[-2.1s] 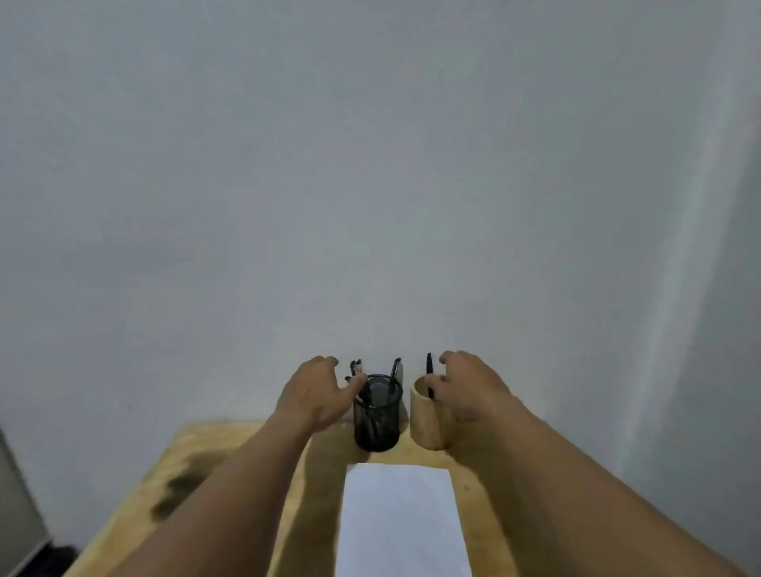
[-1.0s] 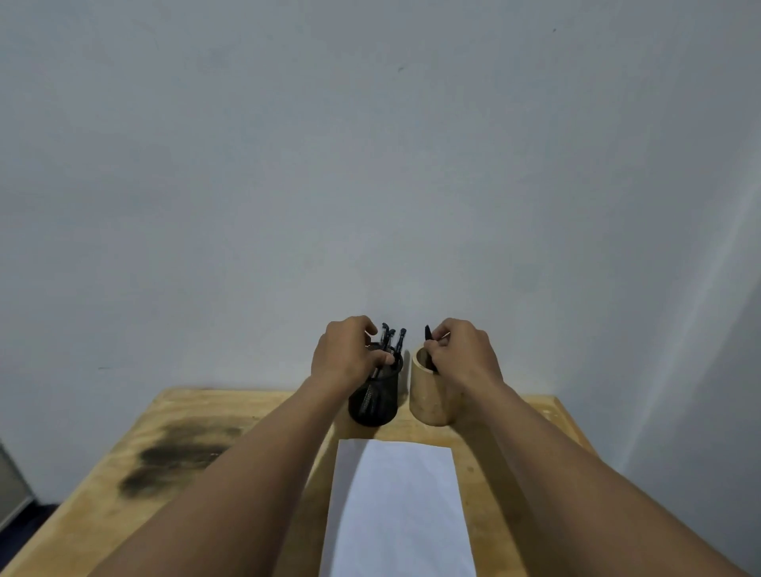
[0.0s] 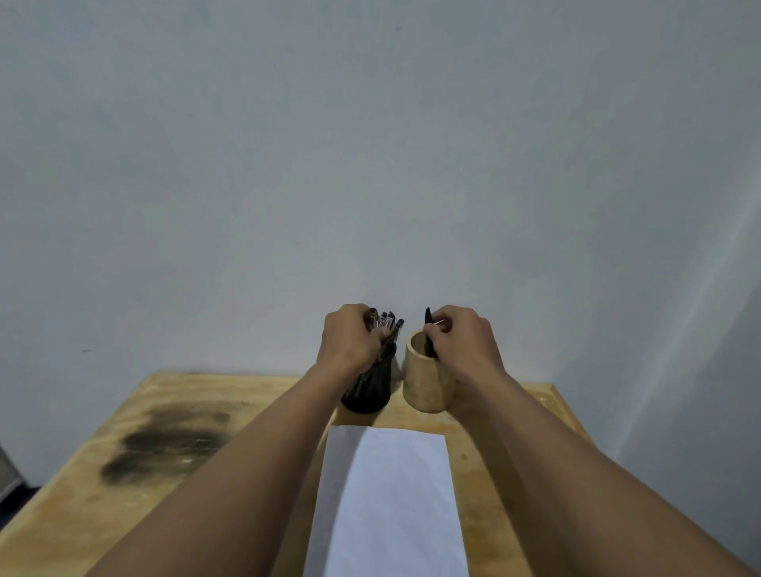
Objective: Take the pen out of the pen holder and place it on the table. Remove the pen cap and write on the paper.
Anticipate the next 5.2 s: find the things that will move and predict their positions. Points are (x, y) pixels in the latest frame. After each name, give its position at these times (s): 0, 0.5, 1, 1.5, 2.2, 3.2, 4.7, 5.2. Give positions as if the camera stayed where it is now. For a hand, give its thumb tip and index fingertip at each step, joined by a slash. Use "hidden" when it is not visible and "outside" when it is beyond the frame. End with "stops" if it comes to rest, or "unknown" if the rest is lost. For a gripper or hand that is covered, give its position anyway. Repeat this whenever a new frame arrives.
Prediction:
black pen: (428, 334) (430, 334) (433, 331) (429, 329) (422, 300) (204, 504) (212, 499) (232, 440)
bunch of pens: (379, 340) (384, 344) (381, 340) (372, 334) (361, 282) outside outside outside
left hand: (383, 331)/(371, 335) (398, 347)/(376, 342) (395, 338)/(382, 332) (384, 331)/(369, 330) (381, 261)/(369, 261) (151, 469)/(121, 469) (194, 467)/(216, 456) (192, 440)/(194, 439)
right hand: (431, 323)/(427, 321) (431, 322)/(431, 322) (430, 316)/(433, 316) (429, 313)/(426, 311) (424, 268)/(424, 264) (203, 450)/(210, 466) (208, 504)/(217, 509) (237, 435)/(245, 442)

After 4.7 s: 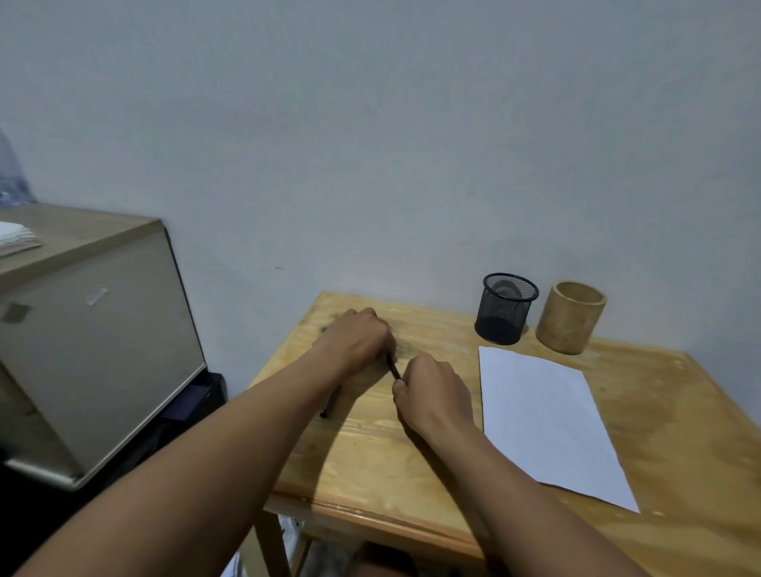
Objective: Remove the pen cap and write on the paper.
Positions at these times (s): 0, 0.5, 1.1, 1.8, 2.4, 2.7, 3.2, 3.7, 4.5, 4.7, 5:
black pen: (397, 376) (454, 316) (557, 311) (550, 369) (558, 371) (559, 352) (538, 346) (531, 349) (542, 347) (558, 339) (568, 335)
black pen cap: hidden hidden (488, 314) (471, 335) (485, 343) stops
left hand: (386, 351)/(397, 348) (416, 316)/(418, 315) (492, 313)/(502, 328) (465, 336)/(472, 332) (480, 344)/(478, 337) (499, 395)/(488, 369) (495, 393)/(484, 354) (495, 394)/(484, 355) (495, 394)/(485, 356) (496, 392)/(485, 356) (485, 348)/(477, 335)
right hand: (399, 376)/(404, 382) (473, 306)/(474, 314) (530, 300)/(529, 316) (522, 363)/(512, 370) (530, 364)/(520, 370) (526, 354)/(522, 365) (508, 348)/(507, 358) (502, 353)/(506, 361) (512, 354)/(518, 360) (527, 338)/(528, 349) (545, 334)/(539, 339)

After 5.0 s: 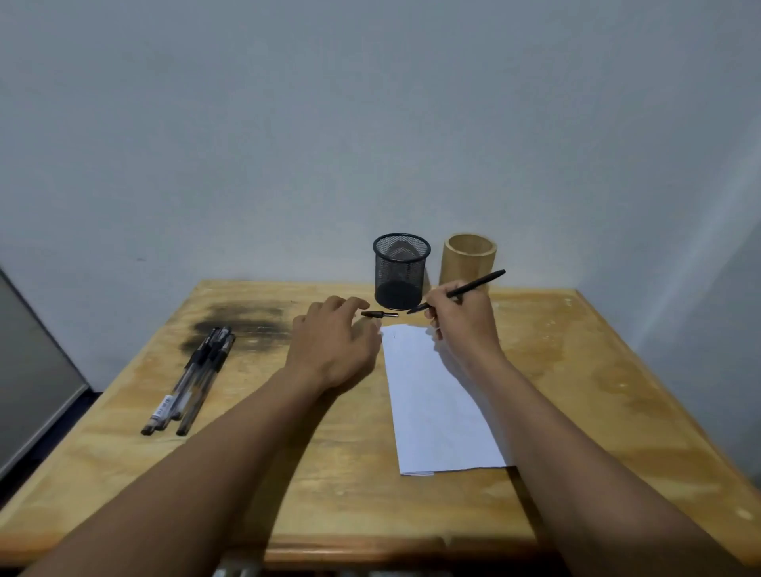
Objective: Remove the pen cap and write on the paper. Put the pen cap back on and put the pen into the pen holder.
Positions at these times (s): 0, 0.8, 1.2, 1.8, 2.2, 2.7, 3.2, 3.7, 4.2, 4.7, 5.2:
black pen: (457, 292) (463, 284) (472, 275) (455, 282) (454, 271) (477, 285) (509, 204) (489, 213) (489, 234) (458, 232) (458, 232)
black pen cap: (378, 314) (400, 296) (412, 282) (407, 286) (408, 272) hidden hidden hidden hidden hidden hidden
left hand: (374, 319)/(370, 305) (384, 301)/(391, 296) (395, 287)/(402, 282) (394, 289)/(403, 284) (393, 272)/(402, 269) (443, 243)/(447, 228) (486, 288)/(459, 258) (479, 282)/(450, 252) (484, 281)/(459, 253) (481, 280)/(453, 254) (395, 307)/(376, 293)
right hand: (434, 294)/(429, 301) (434, 287)/(434, 291) (451, 273)/(451, 273) (431, 282)/(433, 283) (445, 267)/(448, 265) (474, 284)/(470, 279) (510, 202)/(513, 185) (490, 216)/(492, 205) (490, 223)/(493, 216) (496, 224)/(494, 215) (430, 262)/(430, 257)

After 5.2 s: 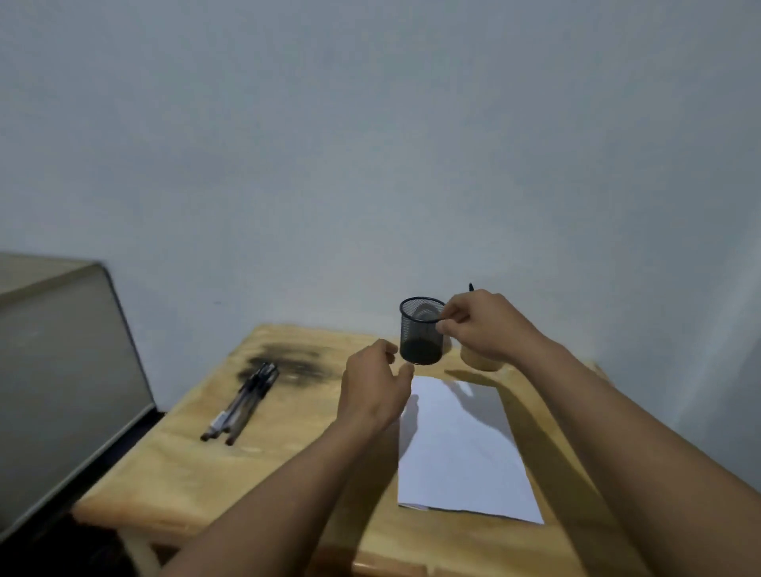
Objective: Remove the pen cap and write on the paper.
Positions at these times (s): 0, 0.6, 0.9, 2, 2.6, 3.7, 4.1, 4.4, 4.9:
clear pen with black grip: hidden hidden (240, 399) (328, 358) (440, 340) (448, 345) (449, 343) (455, 345) (461, 379)
clear pen cap: hidden hidden hidden hidden hidden hidden (403, 343) (403, 344) (388, 372)
left hand: (407, 358)/(394, 345) (239, 408)/(229, 402) (234, 420)/(225, 412) (303, 324)/(301, 321) (392, 352)/(396, 346) (401, 347)/(406, 343) (400, 344)/(405, 344) (387, 343)/(393, 347) (378, 364)/(383, 359)
right hand: (439, 323)/(440, 318) (262, 394)/(253, 385) (263, 396)/(251, 396) (332, 369)/(330, 368) (414, 338)/(415, 342) (423, 338)/(424, 344) (422, 336)/(425, 341) (428, 339)/(430, 345) (434, 375)/(423, 376)

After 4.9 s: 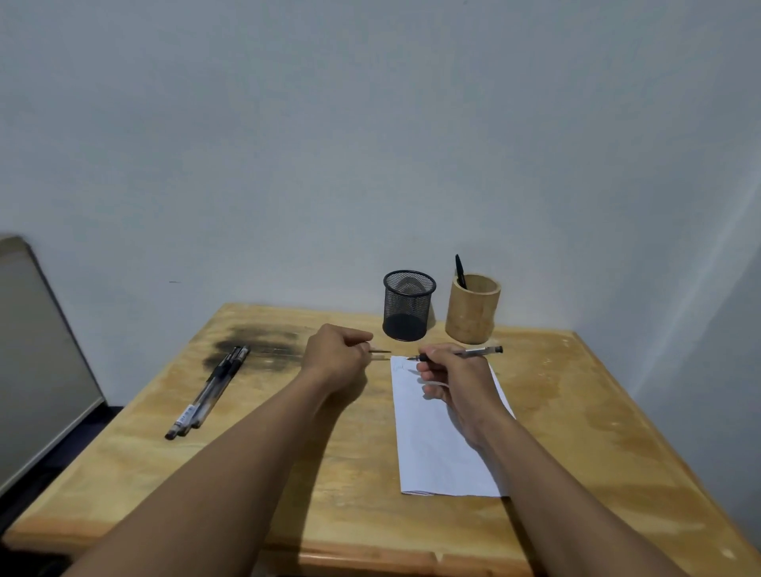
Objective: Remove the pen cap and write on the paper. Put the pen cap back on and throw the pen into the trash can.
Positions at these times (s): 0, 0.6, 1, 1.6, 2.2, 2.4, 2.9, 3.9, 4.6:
clear pen with black grip: (455, 355) (448, 355) (439, 345) (433, 350) (440, 352) (443, 350) (460, 329) (466, 320) (451, 316)
clear pen cap: (377, 351) (391, 351) (388, 351) (388, 351) (388, 351) (388, 351) (388, 351) (419, 326) (407, 316)
left hand: (366, 343)/(370, 338) (384, 360)/(379, 348) (398, 395)/(390, 365) (397, 394)/(388, 366) (396, 395)/(388, 367) (396, 395)/(388, 367) (376, 348)/(375, 339) (407, 328)/(412, 324) (400, 318)/(405, 315)
right hand: (428, 353)/(416, 353) (419, 355)/(410, 359) (410, 349)/(408, 361) (406, 355)/(410, 366) (414, 359)/(417, 368) (417, 359)/(420, 368) (434, 328)/(434, 338) (446, 318)/(448, 317) (444, 313)/(459, 308)

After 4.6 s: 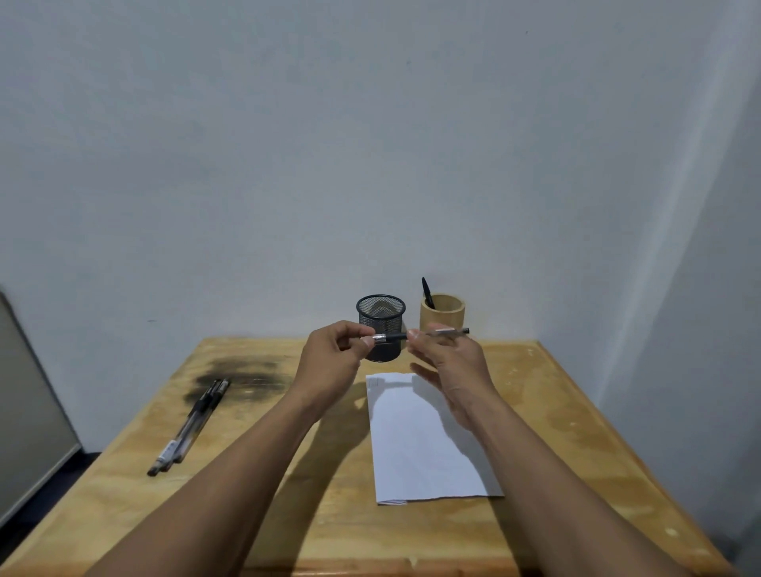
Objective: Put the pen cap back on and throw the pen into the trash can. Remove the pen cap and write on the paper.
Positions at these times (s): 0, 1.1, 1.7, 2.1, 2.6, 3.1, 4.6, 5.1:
clear pen with black grip: (416, 335) (684, 426) outside outside hidden hidden hidden hidden
left hand: (369, 340)/(374, 338) (622, 450)/(599, 437) (701, 526)/(639, 451) (686, 523)/(637, 448) (708, 531)/(640, 451) (654, 530)/(616, 467) (171, 450)/(162, 438) (165, 445)/(168, 436)
right hand: (408, 333)/(423, 327) (693, 430)/(681, 424) outside outside outside outside (214, 410)/(188, 403) (204, 402)/(197, 401)

